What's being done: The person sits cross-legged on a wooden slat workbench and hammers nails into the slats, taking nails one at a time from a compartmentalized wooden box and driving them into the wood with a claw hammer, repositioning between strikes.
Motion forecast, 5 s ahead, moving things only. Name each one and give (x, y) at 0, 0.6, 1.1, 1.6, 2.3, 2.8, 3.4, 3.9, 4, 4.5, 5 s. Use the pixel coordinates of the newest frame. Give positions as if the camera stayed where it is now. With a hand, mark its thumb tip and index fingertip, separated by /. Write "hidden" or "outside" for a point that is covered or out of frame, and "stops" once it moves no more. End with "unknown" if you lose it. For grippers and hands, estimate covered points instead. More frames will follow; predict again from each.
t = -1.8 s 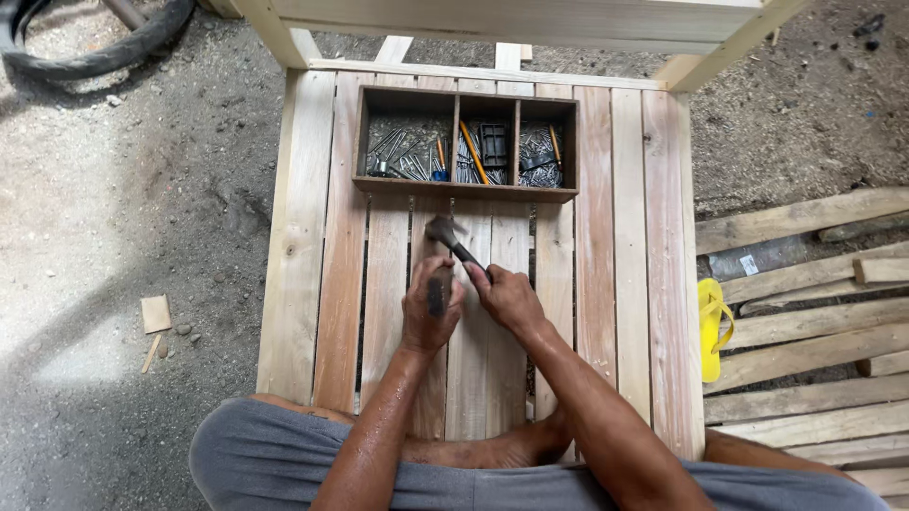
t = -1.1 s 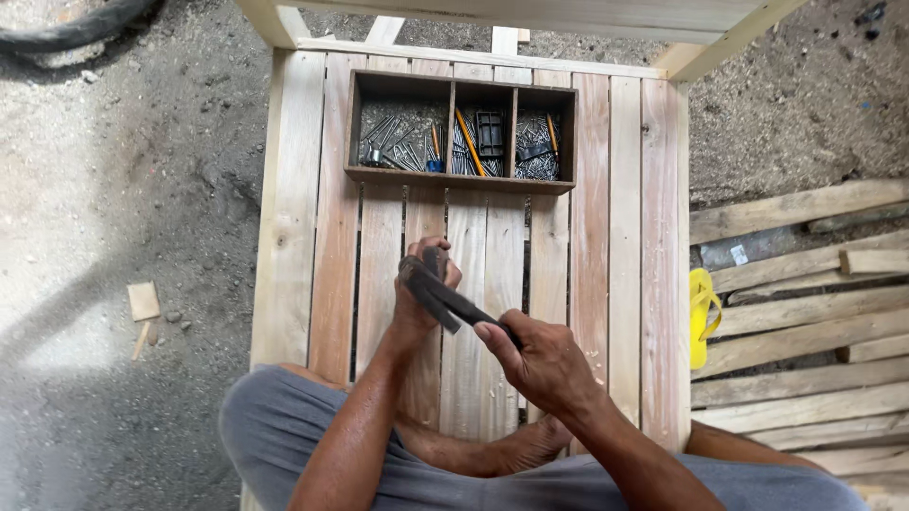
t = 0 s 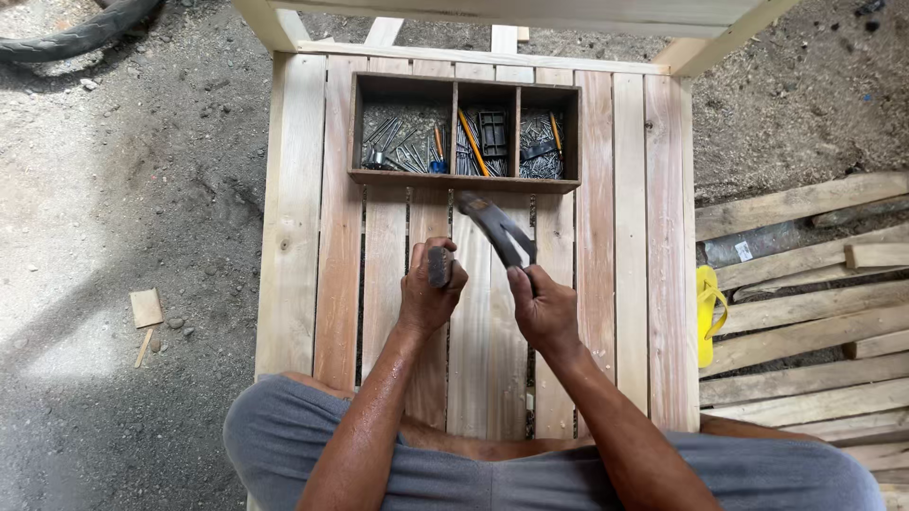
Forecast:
claw hammer with black handle: (503, 241) (532, 272) (570, 266) (568, 268) (506, 304) (508, 320) (603, 259) (535, 251) (534, 247) (559, 276) (561, 261)
reddish-brown wooden block: (439, 267) (420, 256) (450, 252) (468, 240) (473, 255) (473, 258) (471, 262) (471, 258) (473, 257) (494, 347) (514, 189)
left hand: (454, 266)/(454, 247) (448, 250)/(443, 237) (482, 255)/(476, 242) (494, 251)/(484, 238) (502, 262)/(494, 246) (503, 268)/(496, 248) (493, 269)/(492, 257) (496, 265)/(496, 257) (495, 259)/(491, 242) (509, 319)/(510, 303) (514, 224)/(500, 210)
right hand: (513, 272)/(517, 291) (546, 293)/(565, 337) (588, 296)/(590, 340) (606, 328)/(587, 330) (535, 345)/(550, 367) (543, 352)/(551, 363) (594, 292)/(583, 308) (548, 269)/(554, 283) (544, 272)/(556, 294) (574, 299)/(580, 324) (573, 288)/(568, 324)

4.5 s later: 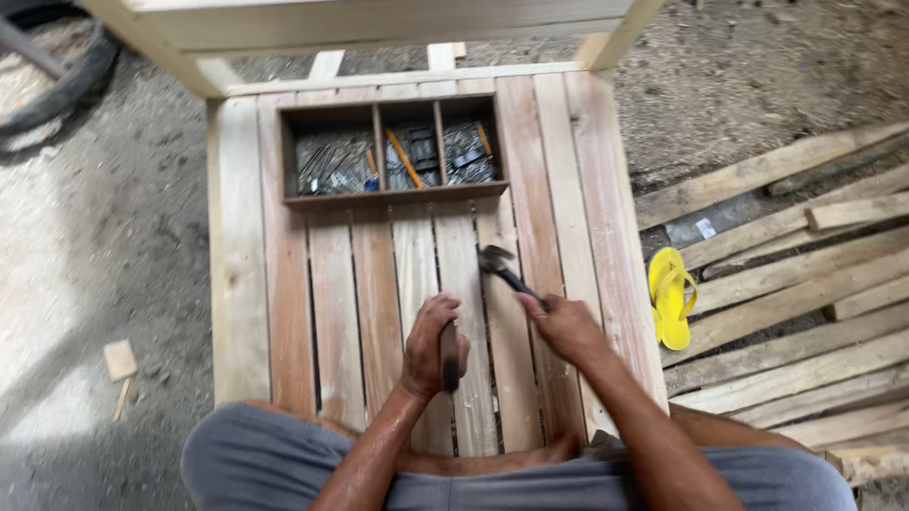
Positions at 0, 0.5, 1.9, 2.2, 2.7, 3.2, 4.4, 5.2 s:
claw hammer with black handle: (510, 277) (509, 261) (507, 331) (499, 333) (497, 307) (518, 361) (653, 391) (640, 404)
reddish-brown wooden block: (449, 355) (465, 204) (400, 335) (402, 335) (406, 334) (423, 395) (434, 365) (434, 365)
three-compartment wooden nail box: (391, 149) (394, 166) (383, 302) (386, 298) (389, 279) (416, 331) (450, 323) (450, 323)
left hand: (457, 325)/(456, 309) (461, 232)/(448, 220) (400, 344)/(397, 307) (401, 347)/(397, 310) (419, 311)/(424, 302) (437, 364)/(447, 353) (514, 292)/(513, 297) (510, 285)/(518, 283)
right hand: (524, 297)/(538, 321) (523, 286)/(527, 323) (528, 348)/(543, 341) (519, 346)/(532, 343) (508, 339)/(528, 345) (539, 400)/(556, 397) (644, 424)/(660, 449) (630, 430)/(645, 462)

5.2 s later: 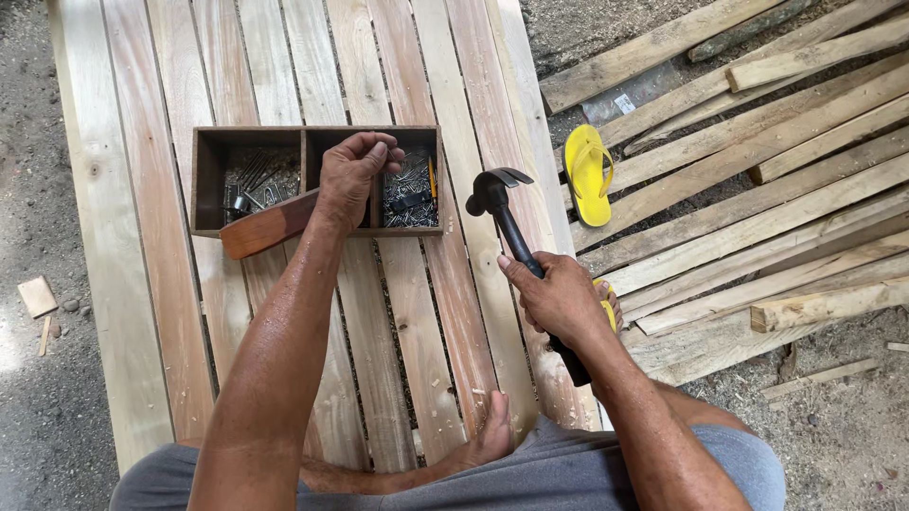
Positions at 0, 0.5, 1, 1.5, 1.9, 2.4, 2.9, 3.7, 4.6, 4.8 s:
claw hammer with black handle: (511, 234) (568, 228) (575, 263) (563, 258) (550, 256) (543, 232) (523, 228) (533, 250) (514, 255) (510, 255)
small steel nail: (388, 153) (511, 222) (515, 239) (517, 241) hidden hidden hidden hidden hidden hidden
left hand: (385, 144)/(393, 142) (510, 219)/(515, 212) (513, 239)/(514, 233) (512, 239)/(516, 232) (512, 240)/(516, 229) (404, 163)/(410, 173) (415, 170)/(422, 167) (437, 206)/(446, 199) (416, 182)/(418, 184) (418, 174)/(420, 183)
right hand: (501, 260)/(523, 294) (567, 252)/(569, 294) (585, 287)/(584, 309) (571, 293)/(569, 313) (555, 277)/(563, 296) (549, 258)/(548, 298) (528, 255)/(537, 298) (537, 272)/(549, 308) (516, 275)/(535, 310) (514, 279)/(534, 304)

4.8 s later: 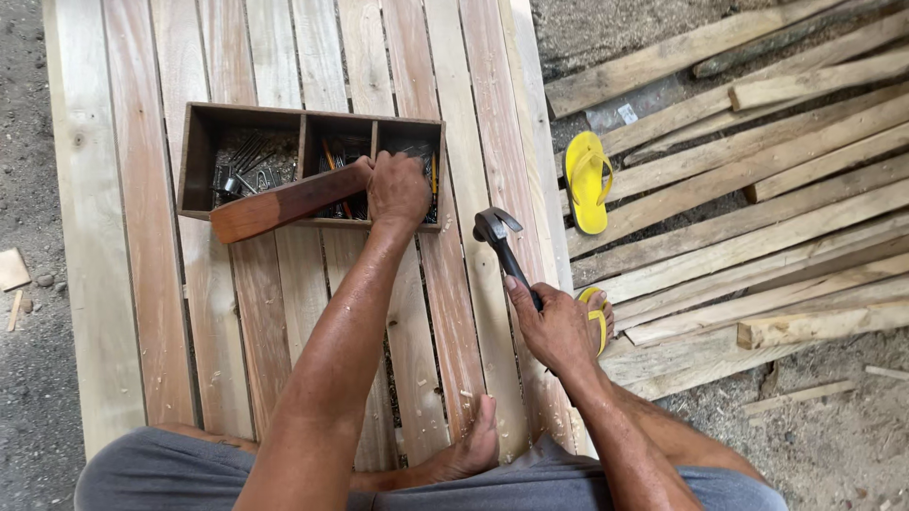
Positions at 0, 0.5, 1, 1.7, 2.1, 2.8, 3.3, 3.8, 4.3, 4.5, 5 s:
claw hammer with black handle: (507, 257) (518, 262) (523, 270) (524, 269) (507, 268) (480, 269) (480, 264) (495, 268) (497, 269) (476, 278) (478, 275)
small steel nail: hidden (459, 229) (474, 250) (480, 249) hidden hidden hidden hidden hidden hidden hidden
small steel nail: hidden hidden hidden hidden hidden hidden (414, 160) (438, 251) (445, 252) hidden hidden
left hand: (418, 168)/(419, 178) (451, 228)/(458, 225) (474, 247)/(475, 244) (475, 249)/(479, 244) (478, 248)/(476, 237) (420, 171)/(426, 169) (412, 153)/(414, 154) (438, 251)/(439, 245) (444, 254)/(441, 246) stops
right hand: (510, 282)/(528, 308) (520, 288)/(536, 316) (526, 295)/(540, 315) (526, 303)/(535, 313) (511, 292)/(536, 310) (485, 290)/(508, 312) (485, 284)/(506, 308) (498, 286)/(515, 319) (499, 303)/(516, 319) (479, 298)/(498, 320) (481, 297)/(500, 320)

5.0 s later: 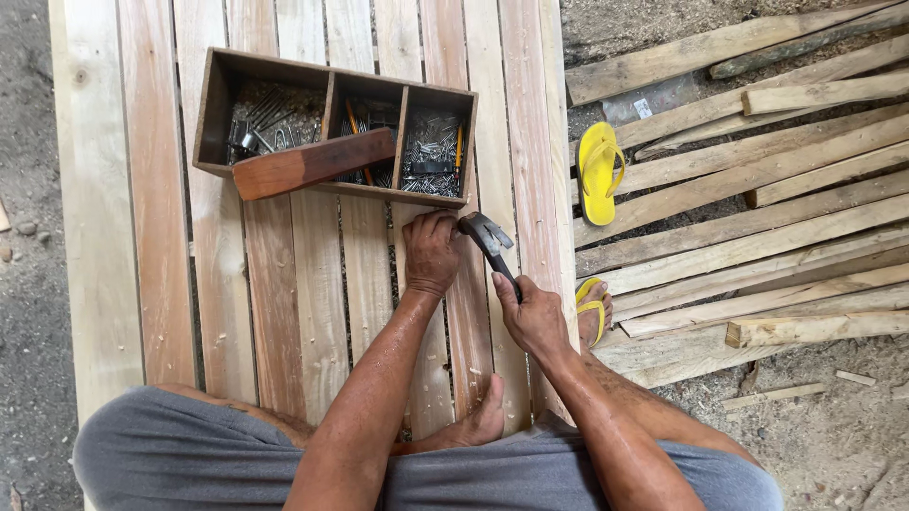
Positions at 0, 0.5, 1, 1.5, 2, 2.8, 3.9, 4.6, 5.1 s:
claw hammer with black handle: (494, 255) (494, 255) (494, 254) (496, 255) (493, 252) (460, 249) (456, 252) (459, 271) (459, 266)
left hand: (453, 237)/(455, 223) (430, 147)/(432, 145) (441, 129)/(445, 133) (433, 142)/(443, 144) (446, 134)/(442, 137) (413, 228)/(413, 224) (415, 233)/(417, 228) (424, 146)/(434, 148) (429, 150)/(432, 145)
right hand: (497, 277)/(512, 302) (498, 276)/(511, 304) (496, 274)/(509, 302) (497, 274)/(511, 300) (496, 273)/(511, 299) (463, 269)/(484, 303) (462, 280)/(482, 298) (462, 292)/(481, 306) (462, 289)/(480, 306)

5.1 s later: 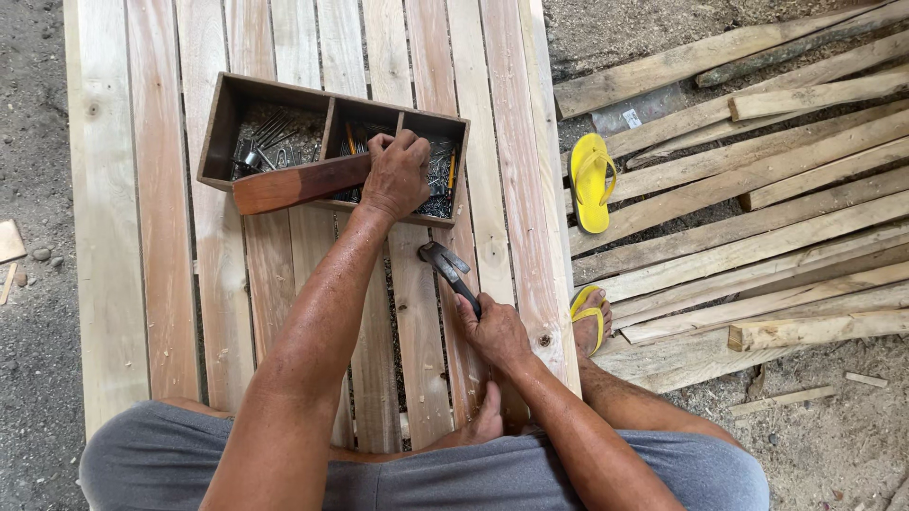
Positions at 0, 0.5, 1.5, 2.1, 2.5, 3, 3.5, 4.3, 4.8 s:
claw hammer with black handle: (454, 277) (455, 277) (455, 276) (456, 277) (459, 276) (456, 279) (416, 252) (403, 264) (425, 286)
left hand: (422, 166)/(425, 162) (412, 167)/(431, 160) (422, 166)/(428, 176) (421, 168)/(434, 162) (428, 156)/(434, 158) (346, 222)/(348, 215) (369, 247)/(368, 246) (366, 251)/(367, 246) (427, 179)/(432, 181)
right hand: (458, 299)/(477, 316) (458, 298)/(476, 319) (460, 297)/(476, 315) (459, 297)/(478, 316) (463, 297)/(479, 318) (456, 305)/(478, 320) (424, 287)/(443, 306) (411, 286)/(436, 308) (423, 299)/(444, 307)

